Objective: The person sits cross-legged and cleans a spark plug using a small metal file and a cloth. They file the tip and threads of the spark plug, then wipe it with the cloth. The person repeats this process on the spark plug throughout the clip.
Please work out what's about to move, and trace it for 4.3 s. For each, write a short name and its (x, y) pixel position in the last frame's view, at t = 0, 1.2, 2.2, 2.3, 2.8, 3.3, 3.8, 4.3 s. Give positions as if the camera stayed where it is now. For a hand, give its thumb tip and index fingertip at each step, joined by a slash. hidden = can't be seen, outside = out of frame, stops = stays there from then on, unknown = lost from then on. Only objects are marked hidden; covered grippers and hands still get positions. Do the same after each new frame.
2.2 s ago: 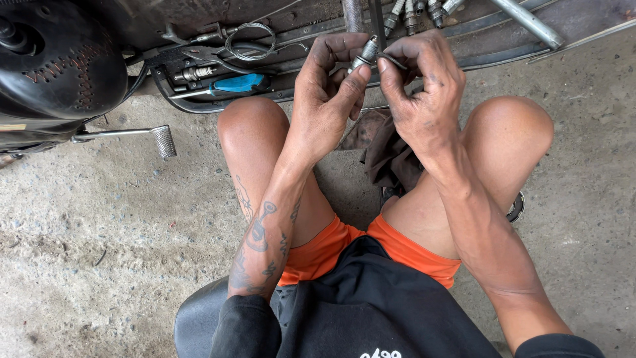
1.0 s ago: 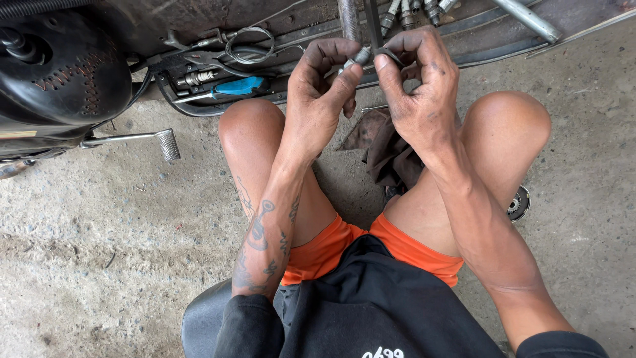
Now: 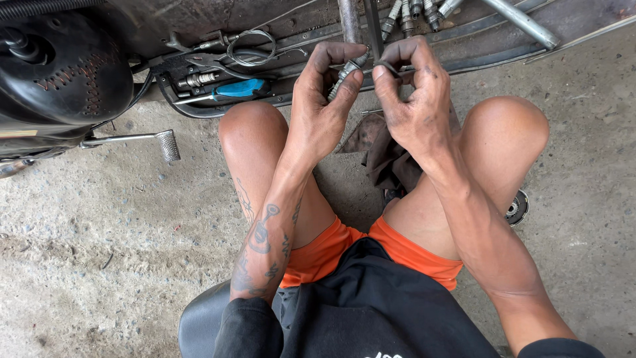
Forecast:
small dark abrasive piece (file): (388, 67) (380, 66) (370, 67) (371, 68) (383, 57) stops
left hand: (357, 72)/(363, 53) (355, 83)/(352, 63) (349, 80)/(346, 67) (351, 71)/(343, 54) (334, 56)/(351, 46) (359, 66)/(349, 47) (362, 70)/(357, 45) (359, 72)/(355, 42)
right hand: (381, 69)/(385, 66) (374, 67)/(378, 66) (365, 67)/(372, 72) (366, 67)/(372, 72) (376, 60)/(384, 58) (381, 61)/(382, 60) (379, 62)/(382, 62) (382, 61)/(387, 59)

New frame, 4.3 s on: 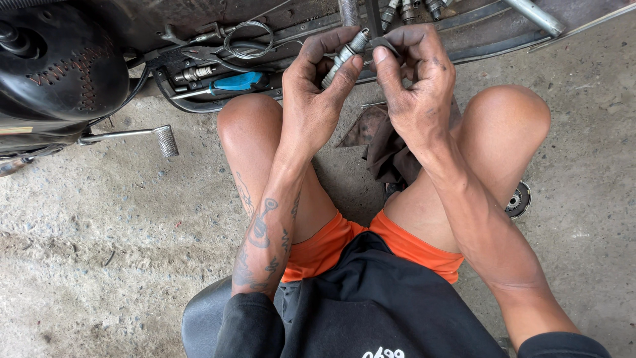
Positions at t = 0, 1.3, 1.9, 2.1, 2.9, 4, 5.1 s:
spark plug: (347, 54) (351, 51) (352, 54) (353, 54) (356, 53) (358, 53) (357, 65)
small dark abrasive piece (file): (386, 45) (382, 48) (381, 48) (380, 52) (382, 51) (381, 54) (382, 58)
left hand: (359, 61)/(353, 31) (354, 61)/(352, 39) (353, 60)/(352, 44) (355, 60)/(353, 43) (359, 61)/(355, 45) (360, 58)/(363, 41) (363, 72)/(366, 39)
right hand: (382, 50)/(387, 47) (377, 51)/(388, 50) (376, 49)/(380, 50) (372, 50)/(377, 52) (378, 50)/(378, 52) (378, 51)/(382, 53) (379, 55)/(380, 59)

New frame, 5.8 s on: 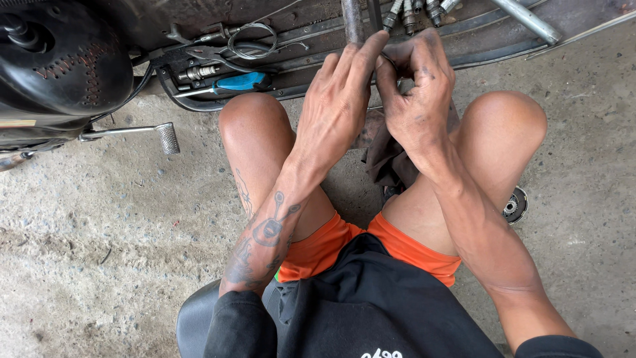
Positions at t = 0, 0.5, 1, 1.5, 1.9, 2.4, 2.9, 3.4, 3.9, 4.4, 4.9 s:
left hand: (365, 77)/(382, 36) (366, 61)/(357, 24) (363, 61)/(352, 24) (363, 66)/(352, 25) (364, 67)/(352, 26) (363, 67)/(355, 29) (360, 60)/(351, 30) (363, 62)/(354, 31) (361, 60)/(353, 36) (363, 62)/(352, 36) (367, 65)/(355, 50)

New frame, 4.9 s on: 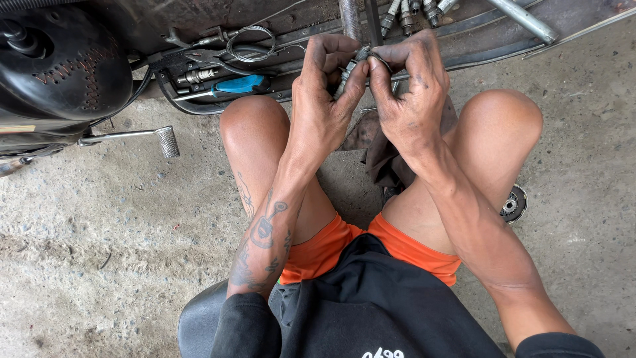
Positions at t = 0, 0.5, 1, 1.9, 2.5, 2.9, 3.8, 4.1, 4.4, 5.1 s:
spark plug: (352, 66) (349, 67) (348, 71) (360, 55) (360, 54) (359, 56) (349, 74) (352, 61) stops
left hand: (365, 66)/(353, 52) (363, 67)/(353, 60) (363, 69)/(356, 68) (360, 59)/(354, 58) (360, 61)/(354, 59) (360, 62)/(354, 60) (361, 75)/(361, 71) (363, 63)/(358, 48) stops

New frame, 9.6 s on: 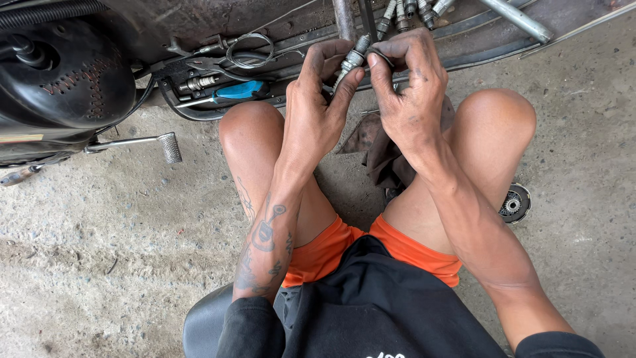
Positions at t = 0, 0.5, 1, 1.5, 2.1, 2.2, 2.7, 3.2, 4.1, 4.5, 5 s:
spark plug: (353, 60) (353, 61) (351, 67) (348, 55) (349, 59) (350, 60) (352, 62) (352, 65) (353, 61) (354, 62) (317, 69)
left hand: (362, 71)/(349, 51) (360, 73)/(350, 54) (355, 77)/(355, 53) (354, 68)/(346, 43) (357, 72)/(348, 48) (357, 72)/(348, 49) (360, 74)/(350, 52) (357, 74)/(354, 53) (360, 71)/(352, 49) (360, 74)/(353, 51) (343, 58)/(345, 50)

